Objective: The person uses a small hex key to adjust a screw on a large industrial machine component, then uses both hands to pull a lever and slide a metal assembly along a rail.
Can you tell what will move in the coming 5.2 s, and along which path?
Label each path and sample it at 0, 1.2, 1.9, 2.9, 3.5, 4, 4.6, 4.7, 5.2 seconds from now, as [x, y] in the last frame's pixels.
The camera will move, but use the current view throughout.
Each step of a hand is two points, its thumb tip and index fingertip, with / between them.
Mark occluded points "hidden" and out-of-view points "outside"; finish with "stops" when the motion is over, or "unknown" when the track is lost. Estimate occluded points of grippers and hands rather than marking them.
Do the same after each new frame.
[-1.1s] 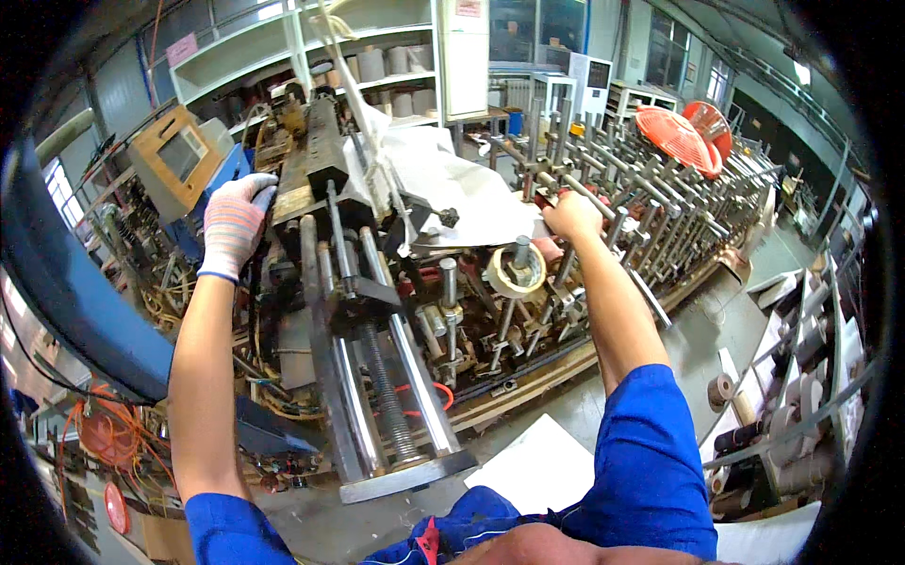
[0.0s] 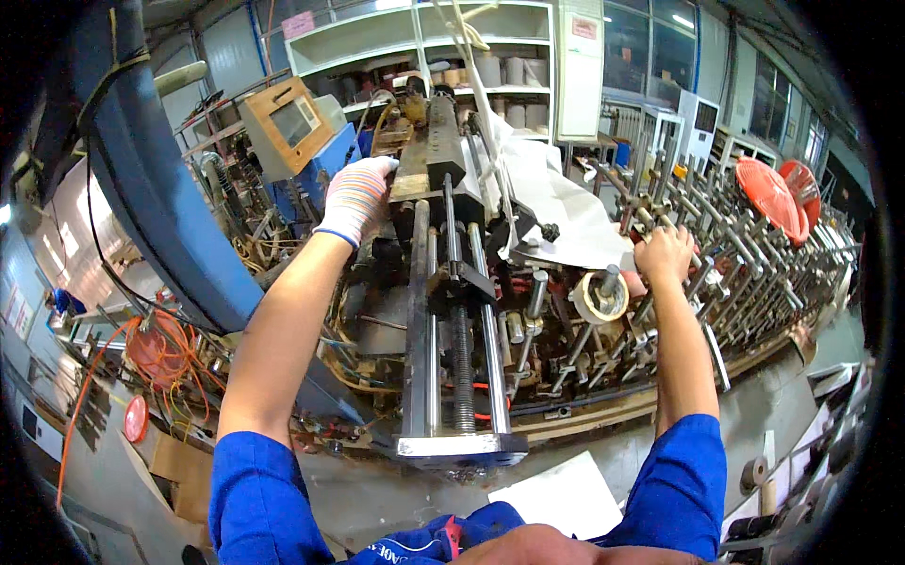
left hand: [385, 182]/[396, 165] [387, 172]/[387, 166] [375, 183]/[383, 172] [381, 178]/[391, 171] [132, 337]/[127, 321] [151, 273]/[155, 257] [282, 253]/[295, 242] [274, 258]/[285, 247] [178, 281]/[191, 269]
right hand: [648, 242]/[659, 237] [647, 240]/[660, 238] [647, 241]/[659, 239] [649, 240]/[661, 234] [642, 248]/[654, 255] [646, 250]/[658, 259] [608, 438]/[604, 439] [503, 459]/[501, 462] [269, 356]/[268, 323]

